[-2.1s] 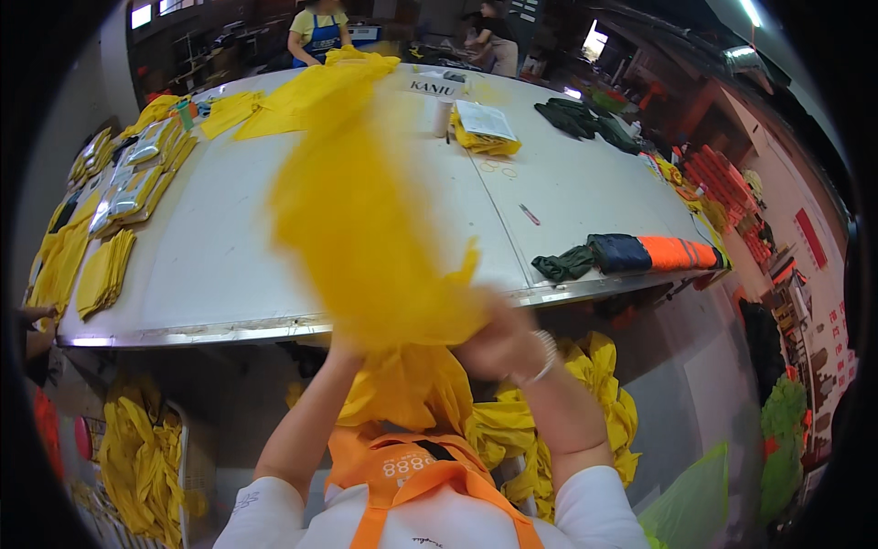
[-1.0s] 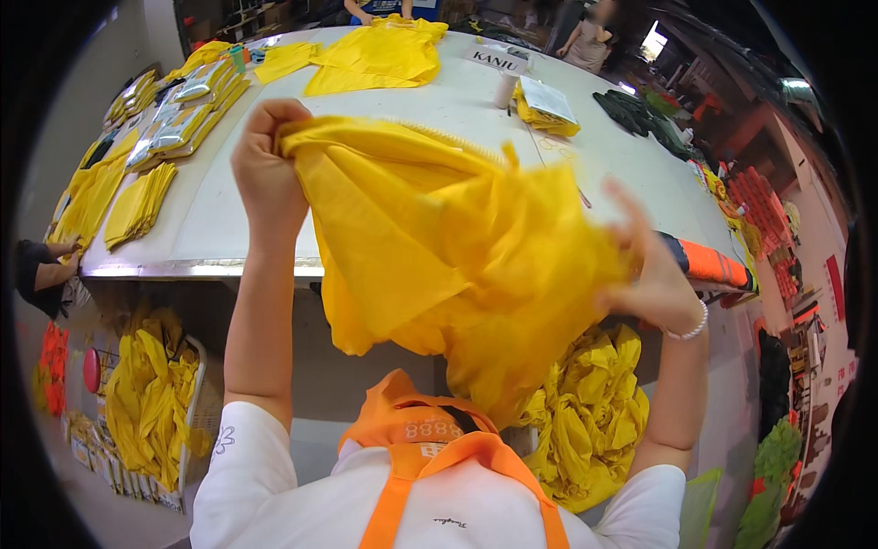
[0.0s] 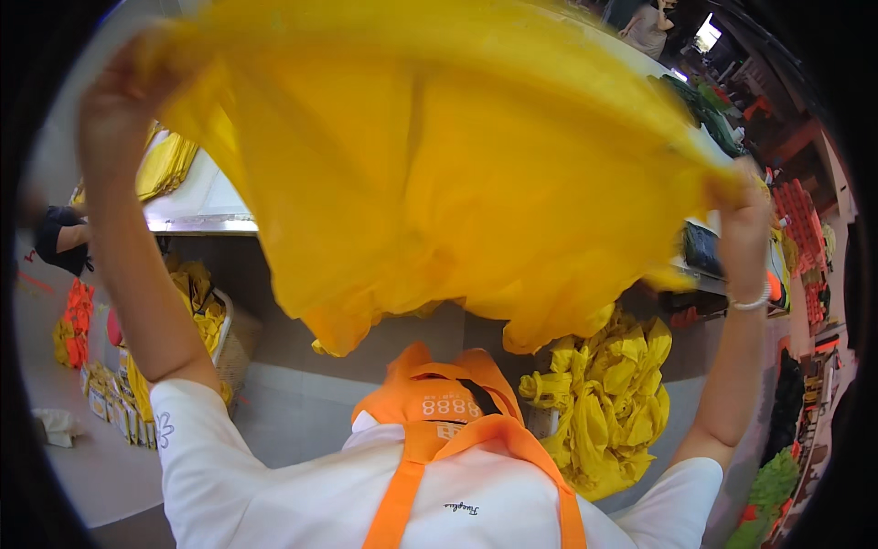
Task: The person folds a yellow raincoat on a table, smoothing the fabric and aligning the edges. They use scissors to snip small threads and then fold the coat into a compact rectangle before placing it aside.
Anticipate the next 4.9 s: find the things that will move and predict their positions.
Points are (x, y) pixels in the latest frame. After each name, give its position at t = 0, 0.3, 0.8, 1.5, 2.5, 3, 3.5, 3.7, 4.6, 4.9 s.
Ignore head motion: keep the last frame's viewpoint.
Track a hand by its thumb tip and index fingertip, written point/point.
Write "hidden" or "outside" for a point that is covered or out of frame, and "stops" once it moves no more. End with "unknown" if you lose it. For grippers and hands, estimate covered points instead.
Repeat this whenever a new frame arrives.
yellow raincoat: (439, 172) (441, 138) (432, 112) (430, 132) (437, 130) (429, 146) (426, 156) stops
left hand: (200, 81)/(197, 48) (229, 39)/(231, 47) (347, 35)/(330, 38) (387, 114)/(373, 114) (377, 112)/(367, 110) (352, 115)/(353, 113) (414, 156)/(420, 161) (427, 157)/(432, 162) (419, 149)/(426, 157) (400, 137)/(404, 147)
right hand: (715, 190)/(721, 178) (709, 137)/(708, 80) (548, 69)/(557, 58) (479, 127)/(478, 121) (488, 139)/(482, 135) (508, 141)/(510, 143) (503, 132)/(506, 136) (500, 129)/(502, 135) (450, 145)/(446, 149) (459, 160)/(466, 164)

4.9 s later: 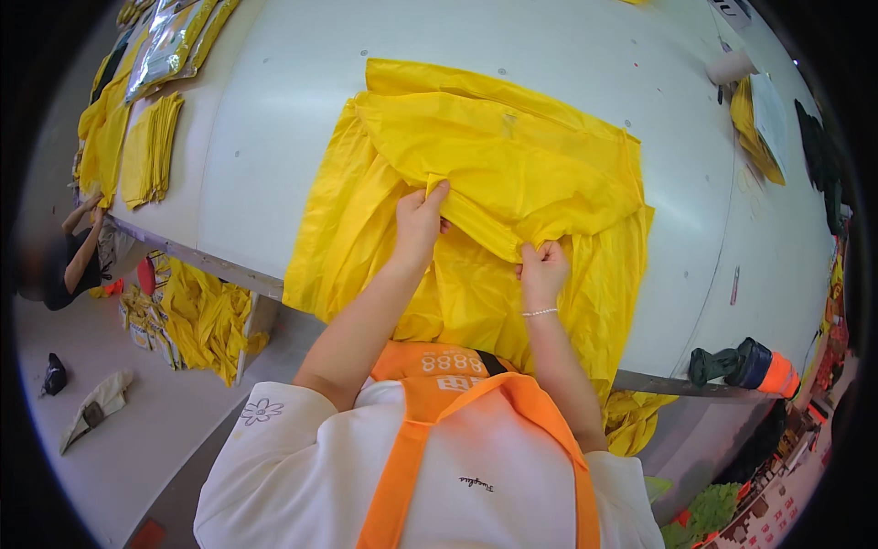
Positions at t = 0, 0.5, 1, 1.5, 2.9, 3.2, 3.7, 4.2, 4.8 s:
yellow raincoat: (480, 220) (489, 219) (521, 214) (497, 212) (484, 199) (484, 197) (486, 180) (486, 186) (486, 188)
small pink thread scissors: (734, 285) (734, 285) (739, 307) (690, 166) (540, 116) (537, 115) (542, 102) (517, 111) (531, 89)
left hand: (439, 183)/(445, 193) (396, 159)/(402, 184) (444, 144)/(432, 160) (502, 122)/(495, 115) (518, 111)/(515, 114) (517, 112)/(515, 113) (496, 198)/(494, 179) (498, 124)/(494, 117) (509, 122)/(502, 120)
right hand: (527, 238)/(534, 253) (531, 242)/(526, 250) (729, 301)/(733, 300) (676, 187)/(677, 173) (545, 125)/(548, 126) (542, 123)/(546, 125) (532, 120)/(544, 114) (516, 126)/(520, 117) (535, 104)/(534, 106)

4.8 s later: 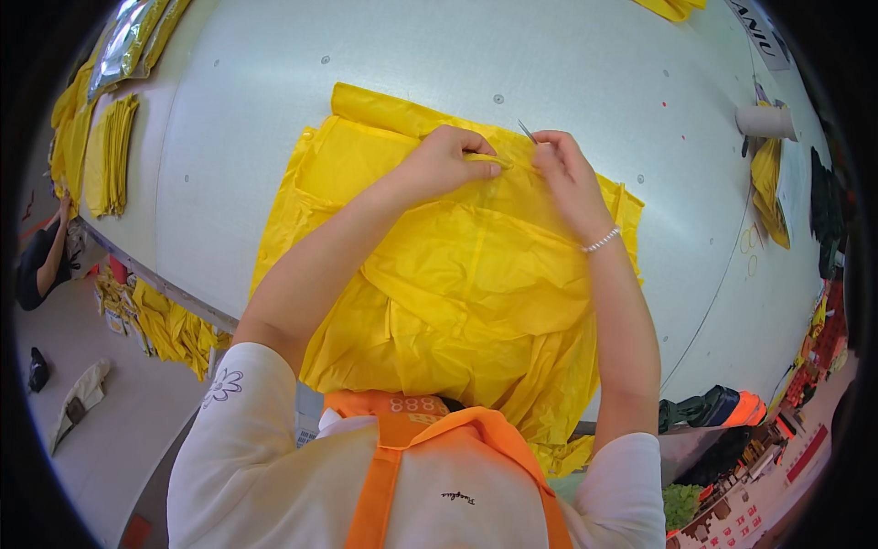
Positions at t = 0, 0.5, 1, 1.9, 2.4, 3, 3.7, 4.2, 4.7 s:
yellow raincoat: (460, 258) (460, 258) (459, 258) (459, 257) (432, 260) (451, 283) (446, 276) (439, 292) (443, 281)
small pink thread scissors: (534, 139) (521, 169) (519, 165) (512, 163) (687, 279) (673, 307) stops
left hand: (498, 172)/(489, 164) (496, 172)/(491, 163) (496, 173)/(490, 162) (498, 172)/(491, 160) (303, 173)/(287, 168) (323, 181)/(319, 170) (347, 201)/(335, 170) (330, 195)/(332, 190) (484, 263)/(506, 242)
right hand: (535, 153)/(533, 151) (530, 177)/(532, 172) (526, 173)/(530, 167) (524, 167)/(531, 159) (680, 275)/(688, 271) (627, 258)/(618, 246) (627, 247)/(629, 247) (579, 288)/(595, 271) (472, 280)/(475, 255)

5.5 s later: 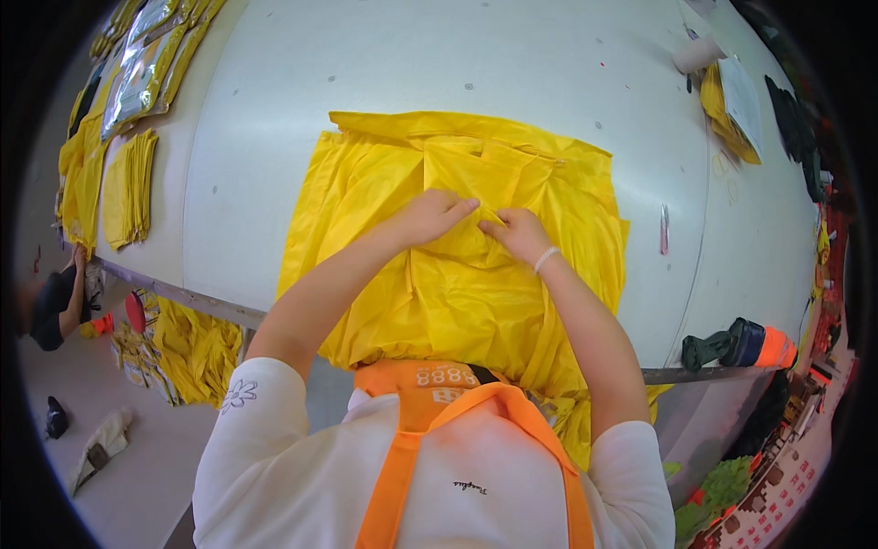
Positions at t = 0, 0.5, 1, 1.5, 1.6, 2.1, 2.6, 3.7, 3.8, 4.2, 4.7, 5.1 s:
yellow raincoat: (460, 250) (455, 248) (456, 247) (459, 249) (459, 248) (462, 243) (465, 243) (473, 238) (474, 236) (484, 234) (487, 233) (487, 241)
left hand: (465, 225)/(466, 213) (467, 240)/(469, 228) (463, 225)/(465, 213) (469, 194)/(468, 180) (469, 179)/(468, 168) (473, 134)/(467, 123) (460, 125)/(473, 119) (535, 177)/(538, 136) (538, 180)/(544, 139) (557, 157)/(546, 146) (555, 143)/(546, 145) (495, 132)/(488, 134)
right hand: (482, 233)/(495, 235) (478, 244)/(482, 225) (477, 215)/(477, 206) (481, 191)/(483, 179) (483, 187)/(485, 177) (495, 183)/(493, 161) (505, 148)/(504, 145) (566, 156)/(571, 139) (566, 159)/(570, 147) (568, 152)/(571, 150) (576, 153)/(576, 148) (589, 162)/(590, 159)

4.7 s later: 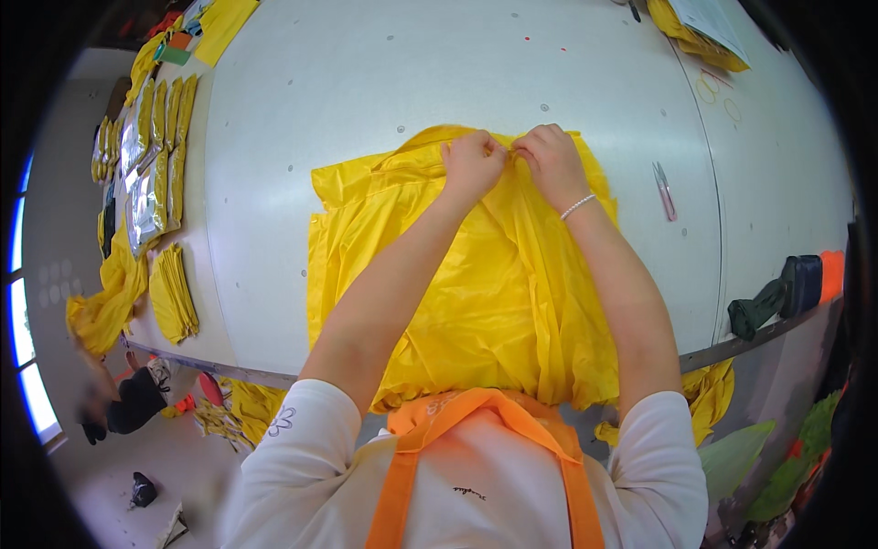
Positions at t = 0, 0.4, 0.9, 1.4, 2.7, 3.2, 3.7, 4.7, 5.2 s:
yellow raincoat: (466, 264) (470, 270) (474, 272) (484, 270) (450, 319) (444, 319) (441, 322) (439, 311) (439, 315)
small pink thread scissors: (664, 191) (664, 191) (664, 191) (664, 181) (310, 290) (310, 266) (288, 290) (281, 289) (286, 278)
left hand: (500, 149)/(494, 154) (435, 165)/(429, 170) (421, 155)/(418, 159) (345, 217)/(330, 216) (322, 280)/(329, 271) (316, 277)/(325, 264) (306, 275)/(316, 259) stops
right hand: (522, 151)/(521, 146) (545, 153)/(544, 149) (552, 152)/(550, 149) (663, 180)/(675, 168) (327, 258)/(331, 254) (338, 249)/(346, 245) (328, 265)/(319, 251) (322, 267)/(311, 252) (326, 259)/(318, 243)

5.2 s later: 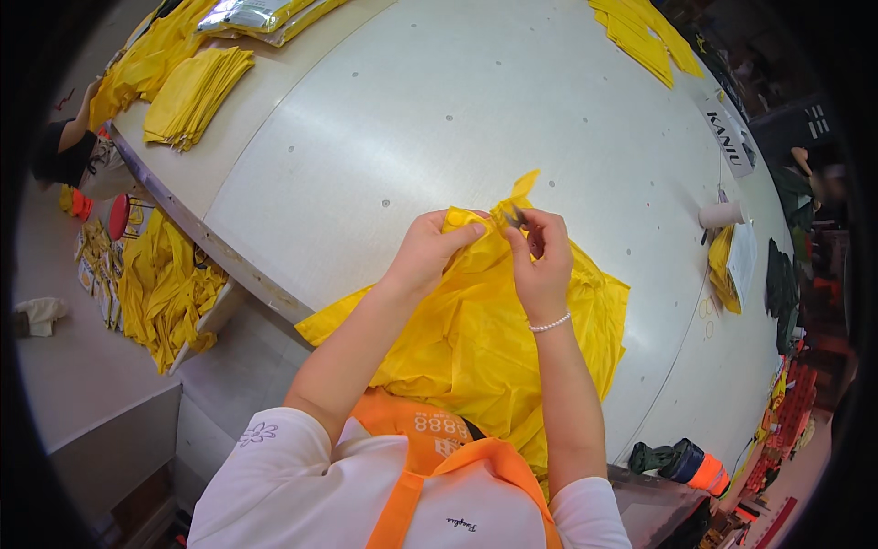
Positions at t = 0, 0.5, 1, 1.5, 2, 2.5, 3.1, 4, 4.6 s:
small pink thread scissors: (521, 222) (520, 235) (514, 236) (519, 227) (548, 234) (503, 234) (530, 228) (514, 231) (527, 234)
left hand: (480, 225)/(487, 219) (485, 237)/(487, 229) (482, 228)/(486, 225) (482, 230)/(489, 226) (481, 223)/(484, 228) (476, 219)/(486, 223) (484, 228)/(488, 232) (493, 230)/(495, 228) (493, 240)/(494, 233)
right hand: (510, 230)/(522, 216) (501, 225)/(508, 227) (506, 242)/(516, 232) (511, 232)/(523, 226) (524, 227)/(534, 220) (497, 241)/(511, 232) (510, 225)/(522, 208) (507, 237)/(519, 229) (520, 241)/(525, 233)

